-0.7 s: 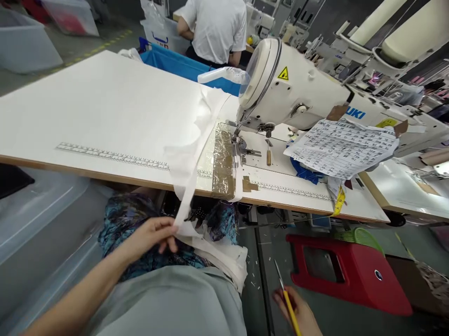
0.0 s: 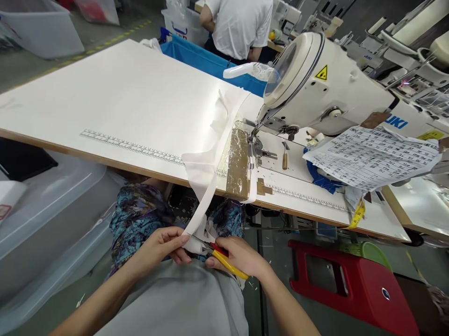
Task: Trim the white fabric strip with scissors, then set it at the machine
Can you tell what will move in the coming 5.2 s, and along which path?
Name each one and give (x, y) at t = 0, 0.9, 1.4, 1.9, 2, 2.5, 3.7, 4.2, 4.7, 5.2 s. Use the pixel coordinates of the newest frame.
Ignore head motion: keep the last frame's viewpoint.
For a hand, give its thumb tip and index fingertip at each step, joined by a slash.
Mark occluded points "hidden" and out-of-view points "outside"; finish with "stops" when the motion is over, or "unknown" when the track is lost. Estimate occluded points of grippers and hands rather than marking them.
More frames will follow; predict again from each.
scissors with yellow and red handles: (219, 255) (214, 251) (246, 262) (234, 260) (233, 260) (232, 256) (230, 253) (323, 278) (300, 309) (222, 251)
white fabric strip: (210, 181) (209, 169) (193, 170) (174, 175) (176, 175) (178, 176) (176, 177) (281, 270) (203, 187) (209, 179)
left hand: (192, 236)/(189, 247) (184, 227)/(184, 228) (174, 205)/(169, 208) (207, 236)/(200, 244) (211, 235)/(203, 244) (212, 232)/(204, 243) (225, 219)/(216, 218) unknown
right hand: (205, 263)/(222, 259) (204, 258)/(225, 254) (231, 260)/(241, 267) (218, 263)/(233, 265) (219, 263)/(233, 264) (219, 261)/(237, 261) (220, 251)/(227, 252) (309, 271)/(301, 267) (283, 295)/(291, 308) (212, 257)/(226, 257)

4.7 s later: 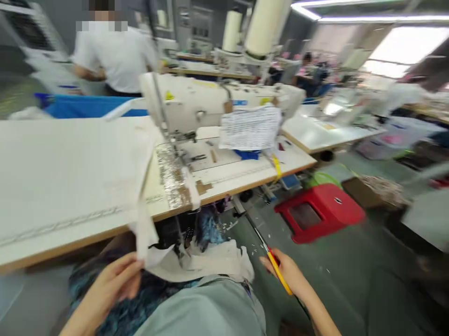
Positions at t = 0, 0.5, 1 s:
scissors with yellow and red handles: (272, 259) (193, 264) (184, 266)
white fabric strip: (143, 222) (147, 211) (146, 212)
left hand: (149, 255)/(151, 261) (145, 272)/(154, 280) (140, 273)/(150, 283)
right hand: (256, 259)/(268, 263) (186, 277)/(199, 266) (175, 282)/(192, 264)

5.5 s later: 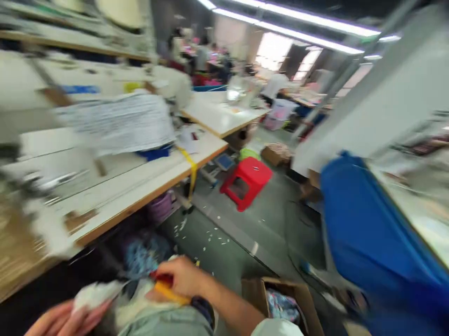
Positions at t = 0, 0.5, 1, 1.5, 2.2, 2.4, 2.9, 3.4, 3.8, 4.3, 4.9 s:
scissors with yellow and red handles: (163, 285) (132, 277) (127, 325) outside outside outside outside outside outside outside outside
white fabric strip: (95, 297) outside outside outside outside outside outside outside outside outside outside
right hand: (148, 303)/(157, 294) (115, 304)/(140, 276) outside/(138, 322) outside/(140, 329) outside outside unknown

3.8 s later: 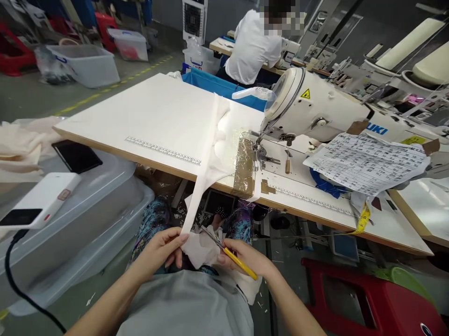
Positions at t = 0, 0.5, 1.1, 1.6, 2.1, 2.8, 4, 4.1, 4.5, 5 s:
scissors with yellow and red handles: (229, 253) (217, 250) (211, 246) (223, 259) (244, 259) (242, 285) (229, 262) (227, 259) (235, 265) (336, 292)
white fabric strip: (206, 173) (204, 178) (205, 174) (210, 163) (155, 161) (163, 175) (174, 170) (173, 169) (177, 184) (187, 180)
left hand: (191, 234)/(188, 244) (188, 237)/(186, 247) (187, 237)/(183, 249) (181, 205)/(180, 195) (167, 228)/(162, 227) (219, 263)/(212, 266) (214, 244)/(205, 253) (214, 242)/(206, 251) (198, 178)/(193, 184) (197, 136)/(189, 133)
right hand: (215, 262)/(230, 259) (206, 257)/(222, 252) (201, 255)/(217, 247) (213, 260)/(231, 260) (229, 259)/(242, 266) (224, 291)/(241, 291) (218, 265)/(235, 265) (216, 262)/(234, 263) (219, 260)/(227, 264) (311, 280)/(309, 289)

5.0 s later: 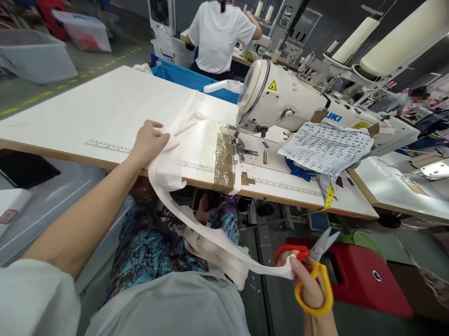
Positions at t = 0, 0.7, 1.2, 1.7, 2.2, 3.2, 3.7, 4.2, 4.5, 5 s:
scissors with yellow and red handles: (310, 265) (253, 282) (208, 253) (205, 250) (203, 249) (230, 267) (244, 273) (259, 280) (233, 255) (217, 244)
white fabric strip: (165, 182) (192, 182) (194, 178) (192, 176) (194, 175) hidden hidden (212, 226) (170, 175) (161, 173)
left hand: (171, 135)/(162, 132) (183, 240)/(179, 247) (178, 242)/(177, 248) stops
right hand: (290, 259)/(289, 267) (240, 275)/(249, 280) (199, 262)/(215, 254) (197, 258)/(213, 251) (195, 257)/(209, 250) (211, 264)/(223, 265) unknown

